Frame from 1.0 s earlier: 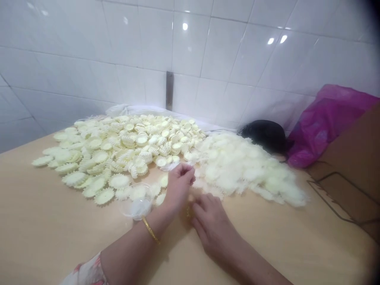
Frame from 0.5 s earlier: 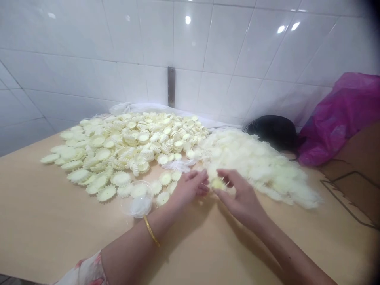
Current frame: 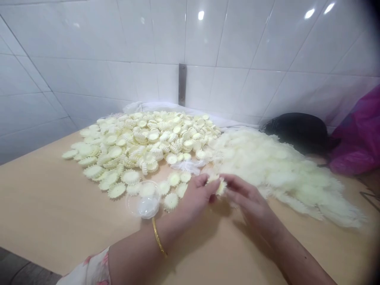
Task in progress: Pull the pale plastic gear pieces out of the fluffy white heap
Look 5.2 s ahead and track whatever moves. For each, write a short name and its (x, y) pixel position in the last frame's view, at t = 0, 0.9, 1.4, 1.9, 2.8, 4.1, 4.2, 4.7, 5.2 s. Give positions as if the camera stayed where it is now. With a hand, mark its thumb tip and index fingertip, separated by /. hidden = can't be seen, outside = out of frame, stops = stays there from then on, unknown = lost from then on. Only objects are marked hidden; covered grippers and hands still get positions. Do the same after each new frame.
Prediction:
pale yellow plastic gear piece: (218, 186) (215, 196) (221, 197) (220, 194) (219, 192) (217, 198) (216, 198) (216, 195) (216, 193)
left hand: (223, 181)/(219, 188) (221, 176)/(216, 194) (236, 191)/(227, 197) (231, 190)/(222, 199) (223, 178)/(222, 191) (226, 183)/(223, 189) (225, 183)/(220, 187) (218, 175)/(217, 194) (224, 179)/(219, 193)
right hand: (226, 188)/(217, 178) (223, 192)/(227, 197) (246, 173)/(249, 183) (248, 175)/(241, 173) (225, 187)/(221, 189) (227, 188)/(224, 189) (224, 192)/(223, 188) (227, 188)/(225, 196) (256, 171)/(255, 179)

